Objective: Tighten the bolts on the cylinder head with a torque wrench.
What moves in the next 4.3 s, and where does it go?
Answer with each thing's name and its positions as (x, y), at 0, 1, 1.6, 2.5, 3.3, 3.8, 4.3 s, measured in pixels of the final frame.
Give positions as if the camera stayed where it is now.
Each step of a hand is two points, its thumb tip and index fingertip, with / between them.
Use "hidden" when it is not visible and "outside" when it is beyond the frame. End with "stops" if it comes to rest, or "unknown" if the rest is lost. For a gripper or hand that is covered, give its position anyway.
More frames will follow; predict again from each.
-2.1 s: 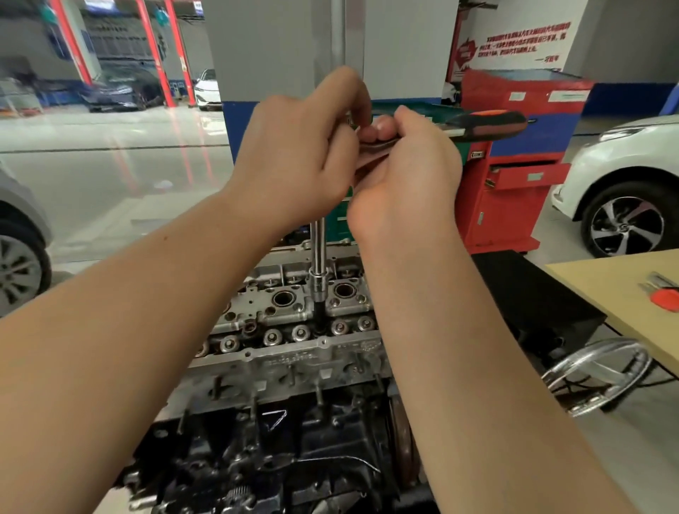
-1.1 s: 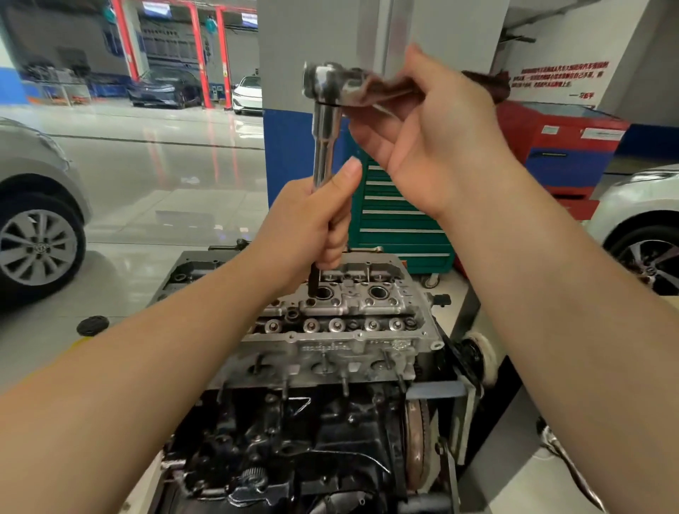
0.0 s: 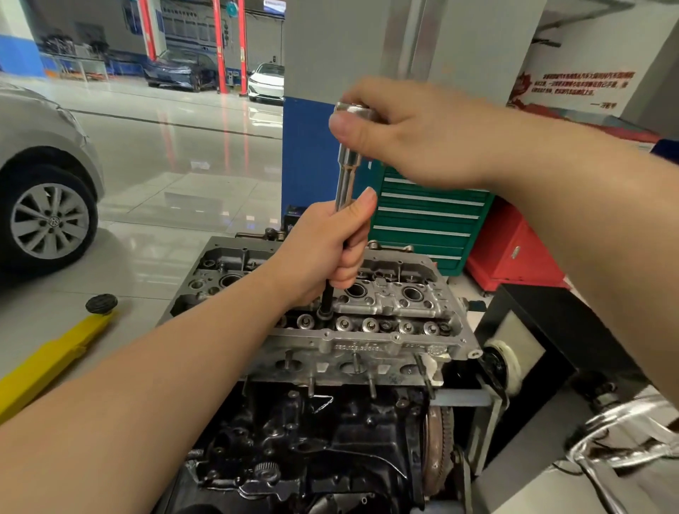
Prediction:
ratchet wrench with red and black grip: (371, 114) (507, 265) (619, 343) (599, 341) stops
chrome extension bar with black bit socket: (338, 217) (334, 221) (335, 222) (345, 235) (341, 233) stops
left hand: (375, 193)/(348, 240) (373, 202)/(346, 247) (370, 203)/(345, 245) (365, 197)/(366, 180) (371, 182)/(347, 167) (371, 151)/(360, 149) (383, 155)/(367, 139)
right hand: (332, 116)/(347, 128) (499, 274)/(488, 247) (534, 302)/(524, 284) (318, 286)/(321, 259) (314, 286)/(320, 269) (314, 286)/(322, 260) (313, 282)/(316, 257)

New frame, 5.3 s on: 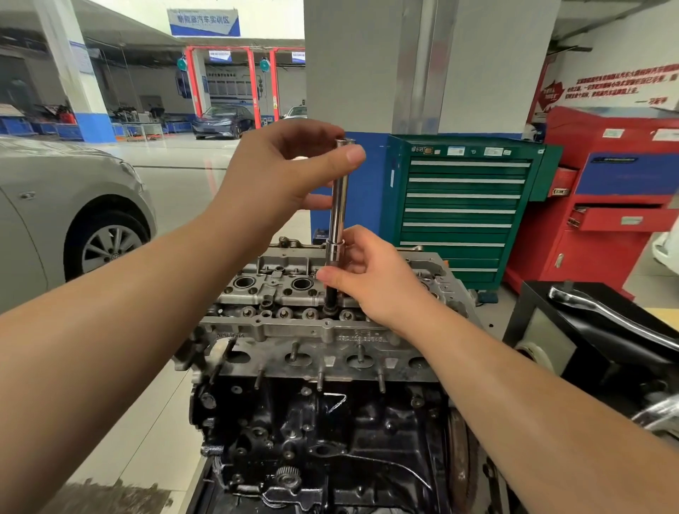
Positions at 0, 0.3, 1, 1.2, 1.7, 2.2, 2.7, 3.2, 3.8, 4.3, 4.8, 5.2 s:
chrome extension bar with black bit socket: (336, 223) (334, 223) (333, 225) (332, 225) (328, 228) (336, 226) (336, 226) (328, 227) (332, 230) (327, 230) (332, 232) (329, 303)
left hand: (350, 157)/(340, 143) (340, 155)/(340, 147) (357, 159)/(344, 153) (338, 156)/(340, 152) (339, 144)/(349, 168) (348, 144)/(352, 165) (333, 140)/(355, 165) (326, 163)/(336, 163) (344, 142)/(348, 169) (340, 140)/(338, 170) (345, 144)/(342, 181) (348, 137)/(350, 173)
right hand: (313, 271)/(328, 245) (331, 258)/(325, 239) (314, 270)/(328, 249) (325, 262)/(319, 244) (323, 265)/(313, 247) (321, 263)/(314, 248) (325, 267)/(317, 249) (328, 266)/(315, 250) (324, 270)/(319, 259) (325, 271)/(315, 259) (319, 272)/(316, 254) (311, 271)/(318, 257)

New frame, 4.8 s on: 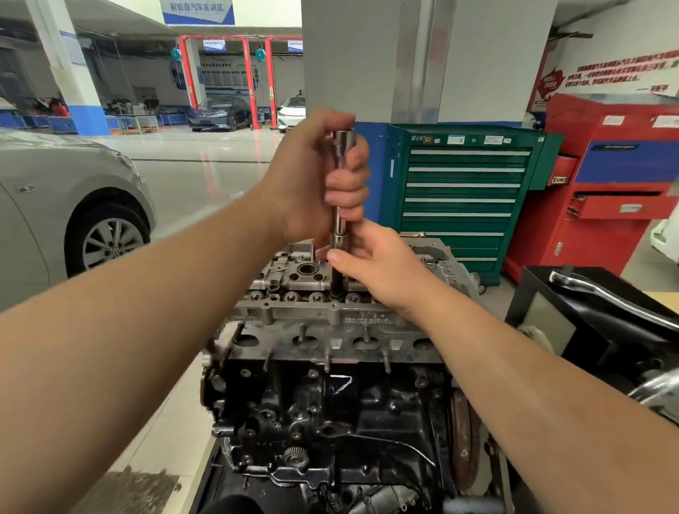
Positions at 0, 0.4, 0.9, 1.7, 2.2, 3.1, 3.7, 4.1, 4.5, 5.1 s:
chrome extension bar with black bit socket: (338, 215) (337, 285) (338, 285) (344, 213) (331, 211) (336, 213) (334, 217) (329, 216) (334, 242) (338, 213)
left hand: (352, 127)/(350, 164) (355, 119)/(357, 156) (366, 127)/(366, 149) (373, 136)/(356, 141) (366, 241)/(363, 216) (350, 256)/(339, 243) (345, 257)/(344, 247) (345, 251)/(334, 242) (346, 251)/(348, 230) (352, 246)/(347, 228)
right hand: (325, 256)/(322, 238) (318, 254)/(325, 242) (320, 255)/(329, 246) (317, 259)/(337, 241) (342, 137)/(306, 121) (307, 152)/(338, 157) (332, 159)/(320, 160) (291, 146)/(322, 165) (319, 121)/(333, 166) (332, 156)/(333, 158)

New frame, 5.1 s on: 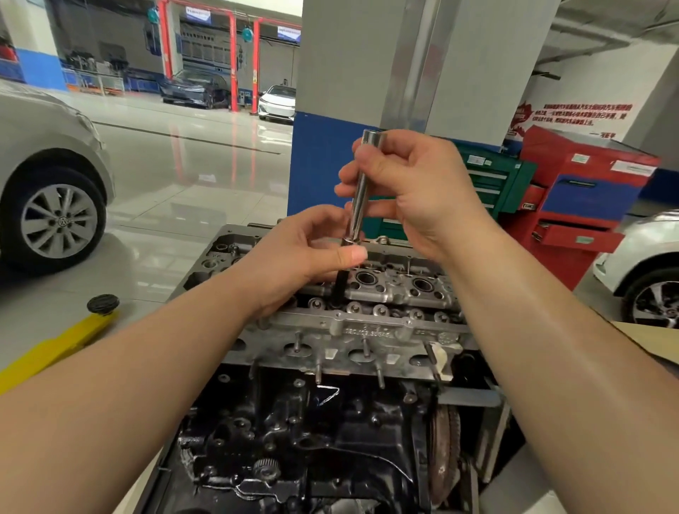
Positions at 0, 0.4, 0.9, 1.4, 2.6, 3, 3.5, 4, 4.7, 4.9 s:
ratchet wrench with red and black grip: (620, 344) (620, 344) (620, 344) (620, 344) (620, 344) (620, 344) (620, 344) (620, 344) (636, 358) (562, 273)
left hand: (367, 255)/(360, 234) (354, 257)/(356, 249) (353, 253)/(348, 249) (361, 260)/(342, 253) (365, 257)/(343, 251) (359, 250)/(365, 240) (352, 250)/(355, 244) (348, 247)/(361, 246) (351, 246)/(360, 254) (352, 245)/(360, 253)
right hand: (359, 155)/(357, 157) (350, 211)/(337, 192) (350, 203)/(340, 180) (340, 195)/(339, 182) (338, 165)/(364, 158) (355, 164)/(363, 143) (357, 159)/(343, 154) (551, 234)/(559, 233) (535, 322)/(547, 312) (535, 270)/(543, 273)

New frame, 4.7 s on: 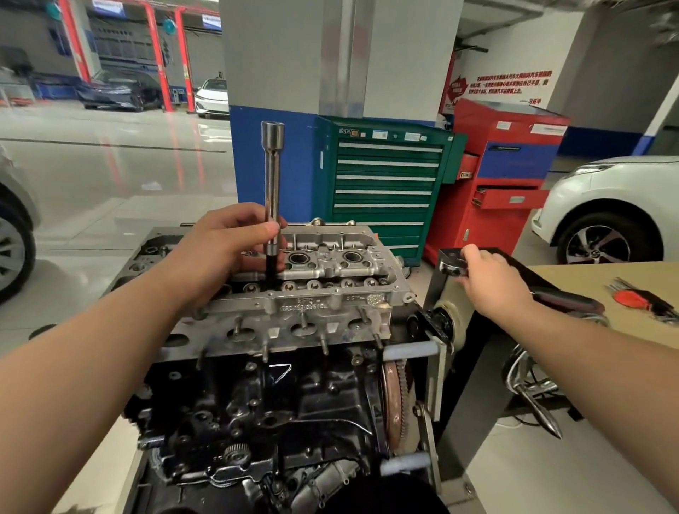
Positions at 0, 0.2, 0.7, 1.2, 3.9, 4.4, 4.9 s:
ratchet wrench with red and black grip: (525, 288) (458, 227) (320, 107) (312, 80) (325, 88) (317, 100) (273, 102)
left hand: (274, 229)/(283, 235) (274, 228)/(283, 235) (278, 229)/(284, 237) (278, 233)/(286, 232) (279, 89)/(285, 104) (253, 74)/(313, 128) (257, 120)/(296, 176)
right hand: (460, 275)/(468, 264) (450, 229)/(458, 231) (253, 55)/(297, 140) (232, 45)/(296, 121) (395, 163)/(341, 165) (325, 104)/(336, 125) (282, 115)/(285, 124)

